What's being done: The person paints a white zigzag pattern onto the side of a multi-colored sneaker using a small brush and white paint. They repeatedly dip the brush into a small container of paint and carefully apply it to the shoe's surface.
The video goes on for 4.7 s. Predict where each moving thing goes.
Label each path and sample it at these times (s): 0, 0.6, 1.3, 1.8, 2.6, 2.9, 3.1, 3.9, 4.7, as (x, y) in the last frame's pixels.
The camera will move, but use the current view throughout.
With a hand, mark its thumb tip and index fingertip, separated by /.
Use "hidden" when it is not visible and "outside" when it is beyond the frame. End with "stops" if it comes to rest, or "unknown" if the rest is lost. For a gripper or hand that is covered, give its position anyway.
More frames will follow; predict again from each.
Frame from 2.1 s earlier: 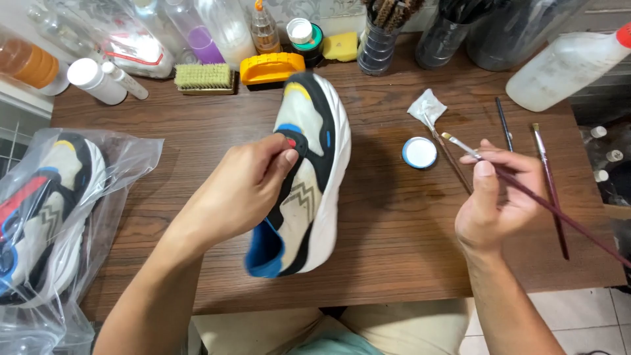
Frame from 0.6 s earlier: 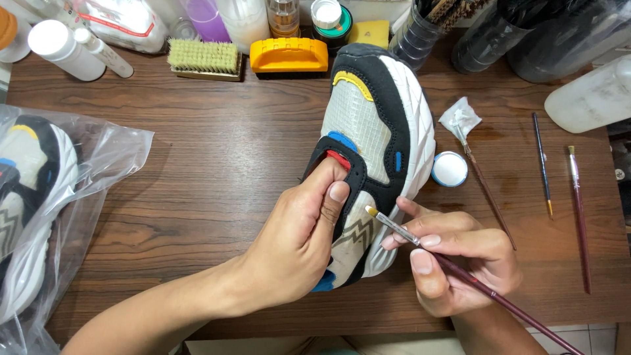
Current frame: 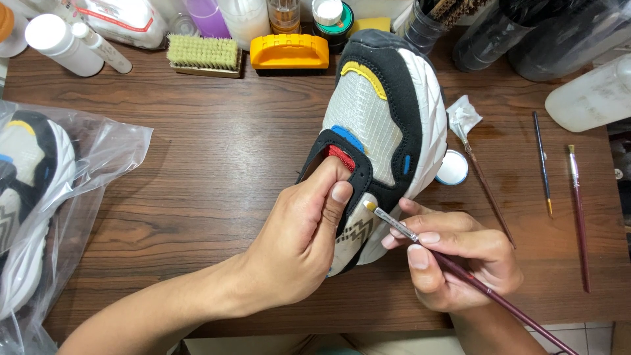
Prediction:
long maroon-handled paintbrush: (473, 282) (471, 283) (472, 279) (478, 279) (490, 265) (490, 266) (488, 273) (486, 279) (478, 282)

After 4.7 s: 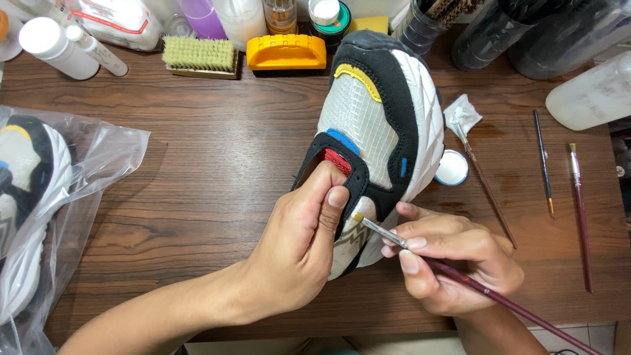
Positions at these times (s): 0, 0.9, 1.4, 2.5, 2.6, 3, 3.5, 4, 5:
multi-colored sneaker: (373, 156) (377, 163) (373, 163) (366, 162) (368, 163) (377, 168) (373, 173) stops
long maroon-handled paintbrush: (477, 286) (574, 209) (560, 198) (557, 195) (558, 196) (584, 208) (570, 305) (505, 301) (489, 301)
right hand: (407, 249)/(422, 244) (496, 177)/(498, 177) (489, 175)/(487, 176) (485, 175)/(484, 177) (485, 175)/(485, 176) (503, 175)/(505, 176) (477, 265)/(490, 254) (414, 251)/(431, 244) (400, 253)/(413, 247)

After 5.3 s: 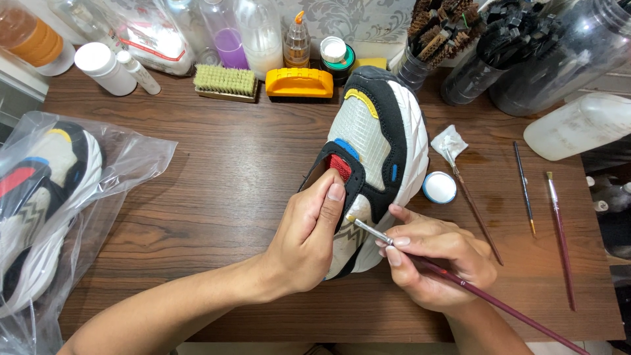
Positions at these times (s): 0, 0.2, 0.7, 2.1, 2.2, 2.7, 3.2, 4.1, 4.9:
long maroon-handled paintbrush: (465, 285) (465, 285) (468, 284) (472, 286) (472, 286) (471, 285) (469, 284) (471, 283) (509, 288)
right hand: (390, 248)/(400, 242) (390, 247)/(400, 241) (391, 248)/(400, 240) (391, 248)/(397, 244) (390, 247)/(396, 243) (392, 249)/(399, 240) (391, 247)/(398, 240) (398, 243)/(410, 240) (442, 247)/(454, 241)

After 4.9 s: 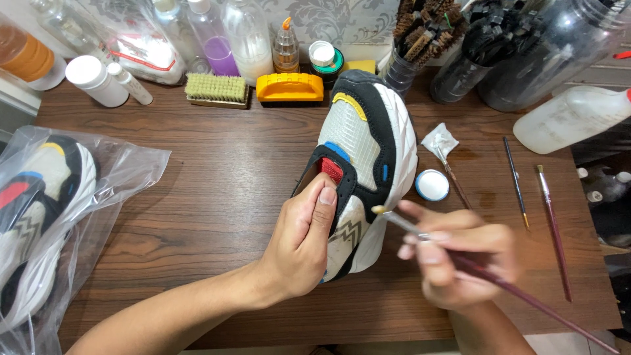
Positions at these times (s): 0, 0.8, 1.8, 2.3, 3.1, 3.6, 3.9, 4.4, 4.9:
long maroon-handled paintbrush: (498, 282) (524, 225) (516, 216) (553, 252) (438, 285) (438, 289) (435, 287) (433, 285) (432, 283)
left hand: (330, 188)/(326, 221) (327, 187)/(340, 220) (330, 188)/(342, 218) (329, 189)/(330, 220) stops
right hand: (432, 244)/(443, 238) (469, 196)/(470, 197) (460, 196)/(461, 193) (499, 205)/(514, 208) (386, 242)/(404, 241) (384, 242)/(396, 242) (381, 241)/(395, 241) (376, 239)/(393, 235) (374, 235)/(394, 235)

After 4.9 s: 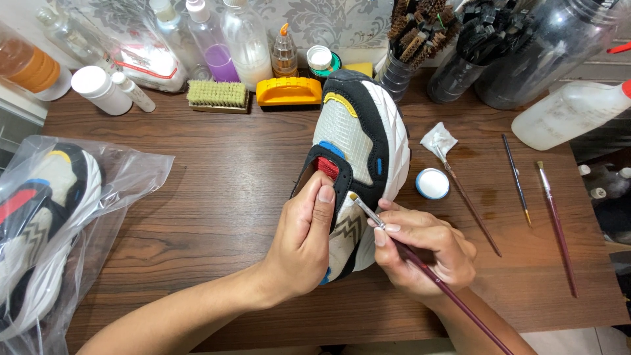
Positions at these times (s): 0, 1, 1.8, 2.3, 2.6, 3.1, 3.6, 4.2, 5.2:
long maroon-handled paintbrush: (433, 277) (433, 277) (436, 281) (435, 283) (434, 284) (435, 284) (435, 284) (440, 284) (542, 228)
left hand: (327, 188)/(329, 217) (327, 188)/(331, 217) (327, 187)/(329, 216) (325, 186)/(329, 215) (326, 185)/(327, 216) (325, 185)/(328, 215) (326, 184)/(328, 214) (327, 184)/(327, 215) (317, 176)/(339, 206)
right hand: (375, 231)/(395, 230) (378, 233)/(395, 231) (379, 236)/(391, 236) (378, 235)/(389, 235) (377, 238)/(387, 238) (374, 236)/(385, 237) (375, 239)/(386, 240) (377, 236)/(387, 240) (477, 194)/(478, 193)

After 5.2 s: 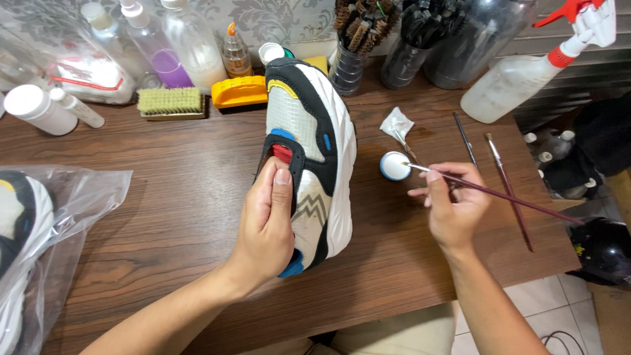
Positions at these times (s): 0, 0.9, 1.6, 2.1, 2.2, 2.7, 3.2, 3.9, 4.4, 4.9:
long maroon-handled paintbrush: (492, 192) (470, 177) (494, 188) (409, 228) (410, 227) (406, 231) (401, 230) (407, 233) (428, 195) (435, 195)
left hand: (277, 169)/(303, 196) (280, 169)/(300, 194) (277, 169)/(302, 190) (273, 162)/(291, 187) (273, 164)/(295, 191) stops
right hand: (434, 169)/(434, 169) (417, 172)/(416, 167) (423, 161)/(428, 159) (349, 203)/(360, 197) (344, 199)/(355, 197) (337, 205)/(346, 204) (334, 202)/(341, 202) (335, 206)/(345, 207) (352, 193)/(359, 191) (348, 196)/(352, 192)

